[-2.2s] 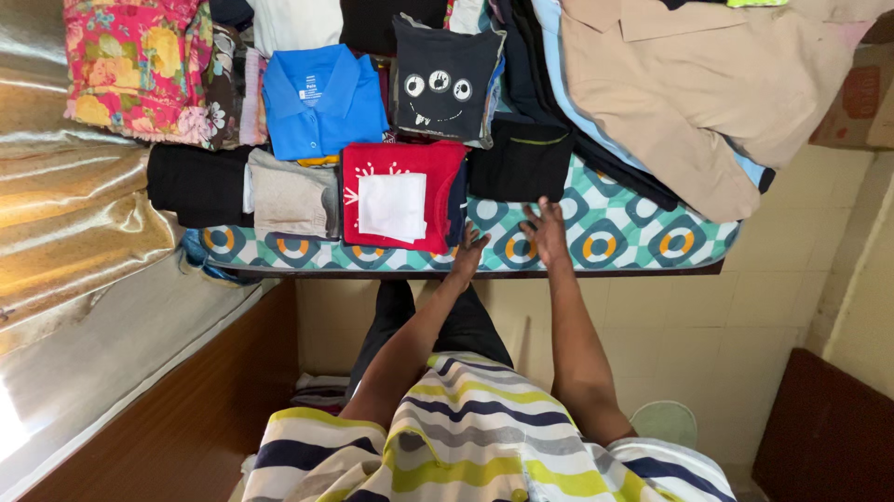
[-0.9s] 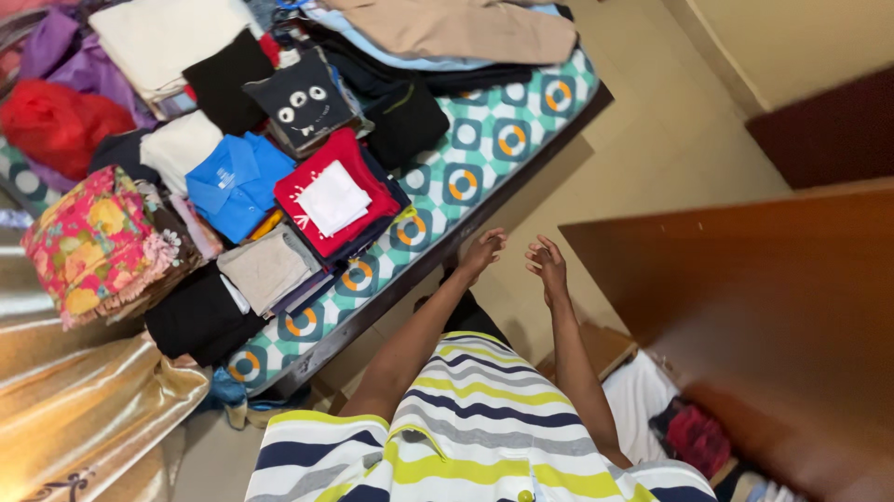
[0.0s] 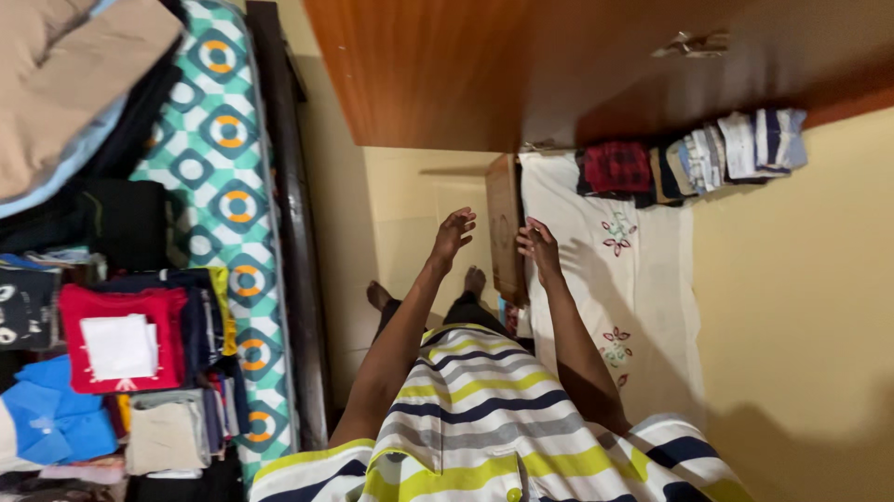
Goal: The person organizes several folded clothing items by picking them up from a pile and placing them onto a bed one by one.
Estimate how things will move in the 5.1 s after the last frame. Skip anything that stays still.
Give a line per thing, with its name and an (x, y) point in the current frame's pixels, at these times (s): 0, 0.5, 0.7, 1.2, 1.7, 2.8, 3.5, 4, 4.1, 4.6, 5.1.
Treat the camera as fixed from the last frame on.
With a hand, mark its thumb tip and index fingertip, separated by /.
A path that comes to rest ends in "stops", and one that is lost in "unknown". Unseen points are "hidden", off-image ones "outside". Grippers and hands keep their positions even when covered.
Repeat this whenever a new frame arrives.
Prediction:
red and black plaid folded garment: (616, 167) (616, 167) (616, 167) (616, 167) (618, 166) (614, 196) (518, 210) (424, 236) (402, 239) (299, 260) (221, 237)
left hand: (460, 210)/(470, 207) (559, 221)/(560, 219) (586, 220)/(586, 220) (611, 201)/(603, 193) (636, 166)/(634, 161) (605, 178)/(607, 175) (511, 221)/(506, 212) (400, 250)/(396, 243) (376, 255)/(374, 248) (267, 285)/(267, 274) (193, 266)/(188, 263)
right hand: (528, 221)/(526, 212) (614, 228)/(608, 221) (642, 219)/(635, 215) (659, 187)/(654, 185) (652, 175)/(656, 168) (638, 210)/(645, 191) (545, 206)/(536, 186) (434, 229)/(424, 210) (410, 233)/(401, 212) (290, 256)/(278, 238) (200, 232)/(185, 219)

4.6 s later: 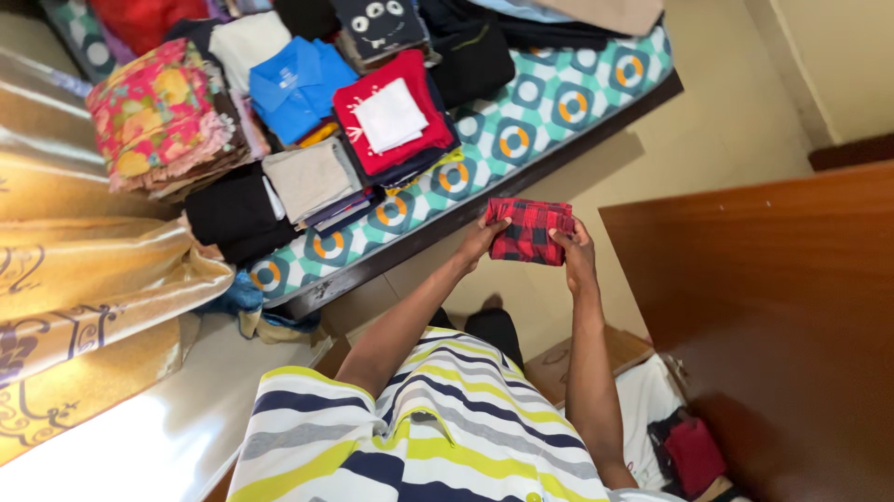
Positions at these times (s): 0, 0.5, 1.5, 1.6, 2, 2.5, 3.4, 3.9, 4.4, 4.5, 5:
red and black plaid folded garment: (529, 230) (519, 157) (473, 48) (473, 51) (473, 62) stops
left hand: (510, 219)/(512, 212) (498, 152)/(488, 142) (470, 58)/(432, 43) (478, 68)/(453, 44) (484, 93)/(462, 68) (486, 89)/(469, 66) (546, 171)/(547, 163) (590, 281)/(591, 272) (624, 378)/(623, 369) (624, 393)/(623, 384) (653, 452)/(659, 442)
right hand: (552, 231)/(558, 212) (536, 148)/(539, 131) (489, 41)/(492, 15) (488, 47)/(492, 15) (488, 62)/(490, 18) (505, 58)/(506, 24) (585, 188)/(596, 172) (618, 319)/(632, 311) (647, 429)/(657, 423) (657, 444)/(665, 439) outside/(702, 499)

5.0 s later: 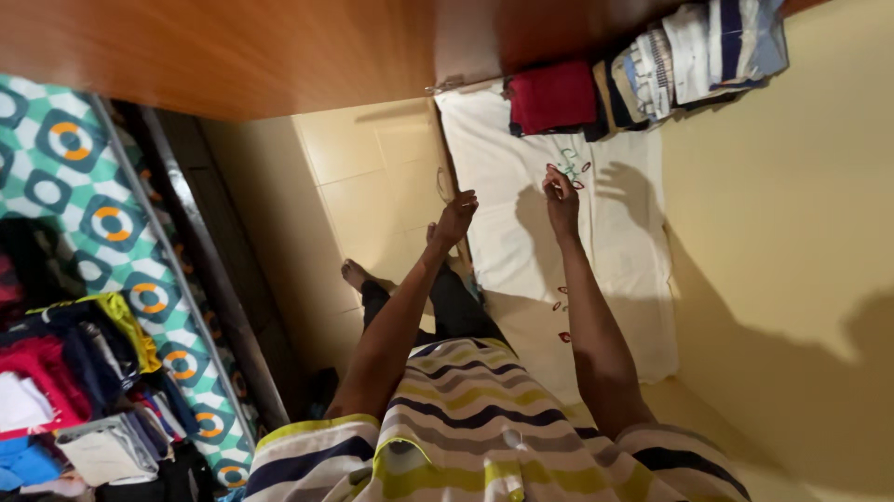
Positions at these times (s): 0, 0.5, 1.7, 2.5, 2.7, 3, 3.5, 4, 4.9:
plain red folded garment: (552, 96) (552, 96) (556, 101) (494, 203) (470, 206) (403, 223) (296, 290) (198, 322) (0, 280)
left hand: (478, 201)/(476, 186) (527, 141)/(512, 126) (533, 115)/(524, 111) (467, 222)/(462, 206) (431, 218)/(435, 213) (361, 248)/(370, 239) (249, 324)/(268, 311) (149, 374)/(165, 348) outside
right hand: (545, 178)/(547, 163) (588, 135)/(591, 122) (590, 111)/(597, 104) (529, 198)/(525, 184) (501, 200)/(496, 186) (430, 218)/(423, 202) (305, 277)/(303, 258) (198, 307)/(195, 287) outside

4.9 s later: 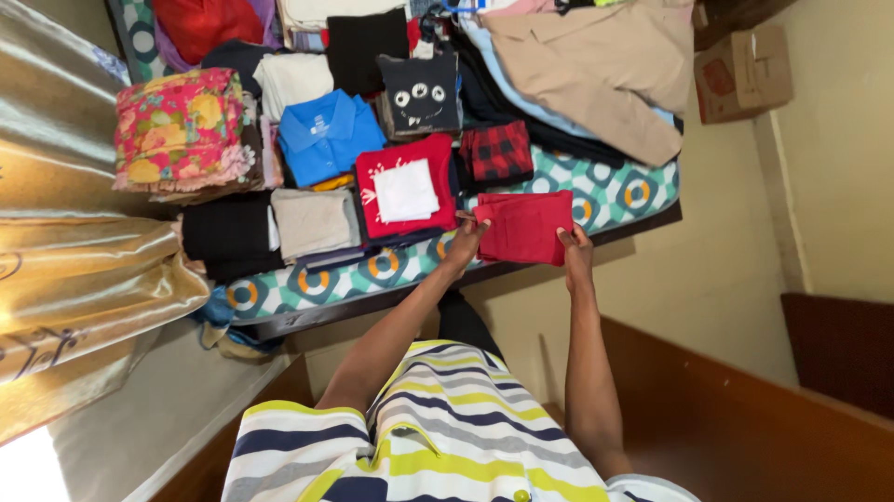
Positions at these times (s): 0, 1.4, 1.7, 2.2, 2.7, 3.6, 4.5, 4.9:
plain red folded garment: (524, 227) (498, 146) (502, 143) (493, 149) stops
left hand: (488, 220)/(486, 213) (502, 185)/(494, 147) (504, 186)/(498, 153) (527, 231)/(534, 202) (527, 312)/(540, 292) (549, 496)/(568, 489) outside outside
right hand: (560, 228)/(561, 219) (522, 141)/(532, 119) (530, 152)/(554, 135) (553, 225)/(566, 206) (551, 330)/(564, 318) outside outside outside

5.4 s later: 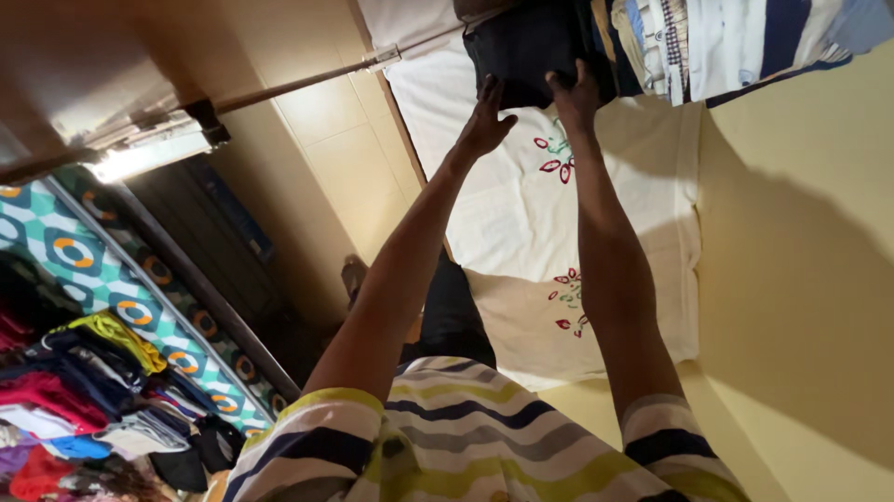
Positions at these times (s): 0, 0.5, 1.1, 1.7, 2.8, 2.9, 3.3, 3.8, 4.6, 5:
dark navy folded garment: (528, 53) (532, 56) (513, 99) (421, 224) (147, 420) (133, 432) (90, 450) (57, 414) (1, 352) outside
left hand: (519, 114)/(503, 69) (520, 115)/(502, 75) (487, 100)/(507, 100) (396, 227)/(410, 216) (100, 462)/(120, 432) (80, 478)/(105, 446) (48, 486)/(61, 452) (12, 453)/(25, 424) outside outside
right hand: (548, 72)/(575, 52) (540, 74)/(573, 54) (522, 135)/(533, 104) (436, 250)/(442, 223) (107, 442)/(109, 407) (89, 455)/(98, 413) (55, 487)/(42, 450) (23, 432)/(9, 399) outside outside

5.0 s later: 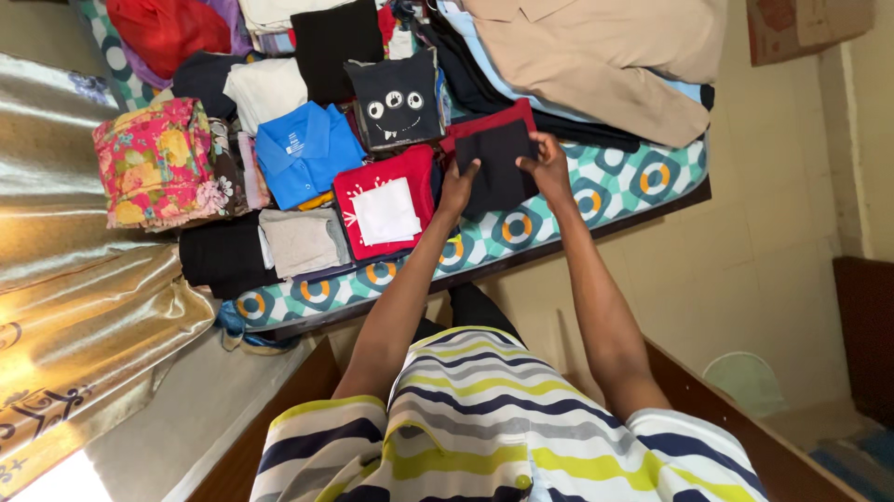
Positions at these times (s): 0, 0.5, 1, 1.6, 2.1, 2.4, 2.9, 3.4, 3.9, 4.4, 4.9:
dark navy folded garment: (496, 166) (488, 142) (488, 146) (494, 149) (494, 149) (494, 149) (494, 149) (494, 149) hidden hidden hidden
left hand: (476, 163)/(472, 152) (483, 192)/(488, 159) (487, 195)/(486, 163) (497, 242)/(502, 210) (498, 321)/(516, 300) (501, 381)/(521, 365) (519, 463)/(544, 458) outside outside outside outside
right hand: (518, 163)/(527, 137) (508, 173)/(509, 137) (508, 178)/(508, 142) (525, 237)/(537, 213) (528, 339)/(545, 323) (527, 399)/(546, 387) (540, 492)/(561, 488) outside outside outside outside

